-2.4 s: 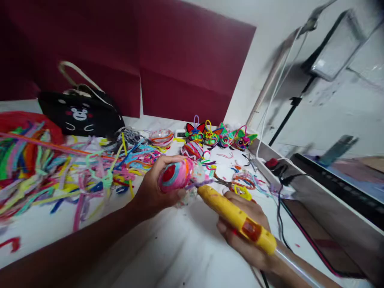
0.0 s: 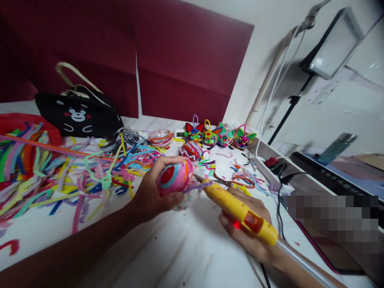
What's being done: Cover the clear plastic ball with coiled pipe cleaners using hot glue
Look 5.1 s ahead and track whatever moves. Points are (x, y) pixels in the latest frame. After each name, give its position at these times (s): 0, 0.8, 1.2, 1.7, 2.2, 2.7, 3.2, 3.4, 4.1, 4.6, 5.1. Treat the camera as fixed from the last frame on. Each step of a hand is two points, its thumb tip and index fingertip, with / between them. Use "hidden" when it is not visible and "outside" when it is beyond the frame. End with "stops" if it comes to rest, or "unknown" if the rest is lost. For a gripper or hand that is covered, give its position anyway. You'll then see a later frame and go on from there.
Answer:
yellow hot glue gun: (242, 214) (236, 224) (238, 219) (234, 226) (241, 216) (237, 225) (237, 226) (238, 226) (239, 225) (239, 229) (242, 222)
right hand: (222, 213)/(222, 219) (220, 222)/(223, 232) (220, 220)/(222, 228) (219, 224)/(224, 234) (222, 216)/(223, 223) (222, 223)/(225, 231) (220, 221)/(223, 230) (220, 221)/(226, 232) (222, 220)/(226, 232) (221, 224)/(221, 232) (223, 217)/(224, 226)

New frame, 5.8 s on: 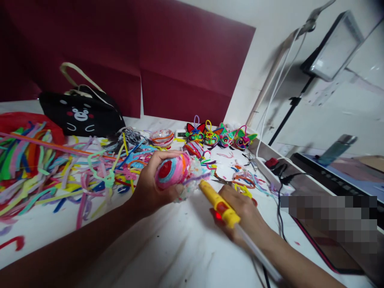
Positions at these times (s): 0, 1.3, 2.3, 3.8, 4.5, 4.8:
plastic ball wrapped in colorful pipe cleaners: (176, 173) (200, 204) (203, 214) (203, 196) (201, 195) (200, 198)
yellow hot glue gun: (220, 206) (204, 233) stops
left hand: (185, 185)/(177, 158) (196, 216)/(206, 187) (201, 234)/(216, 197) (195, 215)/(192, 172) (203, 211)/(194, 178) (207, 213)/(198, 182)
right hand: (216, 209)/(220, 212) (224, 202)/(221, 206) (217, 213)/(223, 202) (226, 205)/(224, 178) (216, 203)/(223, 181) (210, 212)/(223, 185)

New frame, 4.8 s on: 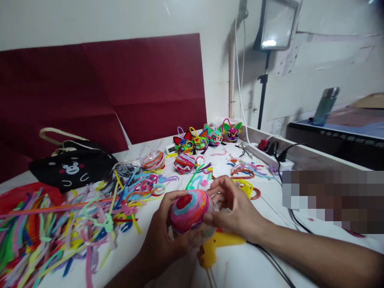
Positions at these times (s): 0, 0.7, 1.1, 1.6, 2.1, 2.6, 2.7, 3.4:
plastic ball wrapped in colorful pipe cleaners: (191, 214) (191, 212) (191, 216) (192, 222) (192, 220) (192, 215) (191, 213) (192, 211)
left hand: (200, 228)/(187, 197) (200, 223)/(188, 197) (195, 232)/(191, 204) (194, 240)/(190, 209) (192, 239)/(190, 206) (197, 228)/(191, 202) (198, 227)/(191, 199) (201, 231)/(190, 194)
right hand: (201, 226)/(212, 191) (202, 223)/(207, 198) (203, 225)/(204, 206) (202, 229)/(202, 215) (204, 227)/(202, 212) (205, 224)/(206, 199) (205, 221)/(206, 195) (204, 232)/(199, 191)

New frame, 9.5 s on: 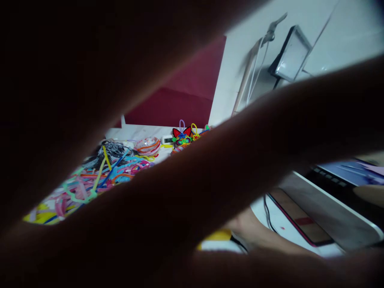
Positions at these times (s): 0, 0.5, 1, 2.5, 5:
plastic ball wrapped in colorful pipe cleaners: hidden (199, 199) (195, 201) (165, 183) (168, 189)
yellow hot glue gun: (217, 236) (217, 236) (217, 236) (211, 219) (225, 218)
right hand: (207, 222)/(205, 182) (209, 217)/(209, 177) (206, 217)/(207, 182) (207, 227)/(206, 223) (212, 234)/(212, 232)

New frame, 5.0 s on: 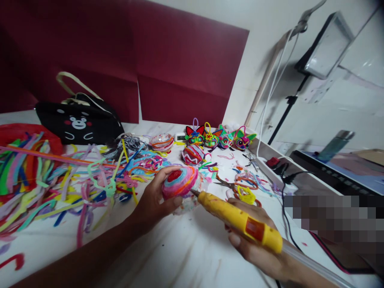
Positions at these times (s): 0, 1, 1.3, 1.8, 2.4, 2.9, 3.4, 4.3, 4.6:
yellow hot glue gun: (241, 222) (243, 222) (241, 225) (242, 228) (242, 227) (240, 229) (228, 224) (212, 218) (206, 226)
left hand: (185, 195)/(179, 171) (185, 197)/(183, 171) (185, 198)/(182, 173) (185, 196)/(181, 172) (185, 196)/(180, 172) (184, 195)/(179, 172) (185, 195)/(180, 172) (177, 184)/(172, 166) (185, 194)/(179, 174)
right hand: (227, 236)/(225, 234) (232, 242)/(236, 244) (232, 243)/(232, 242) (228, 242)/(229, 240) stops

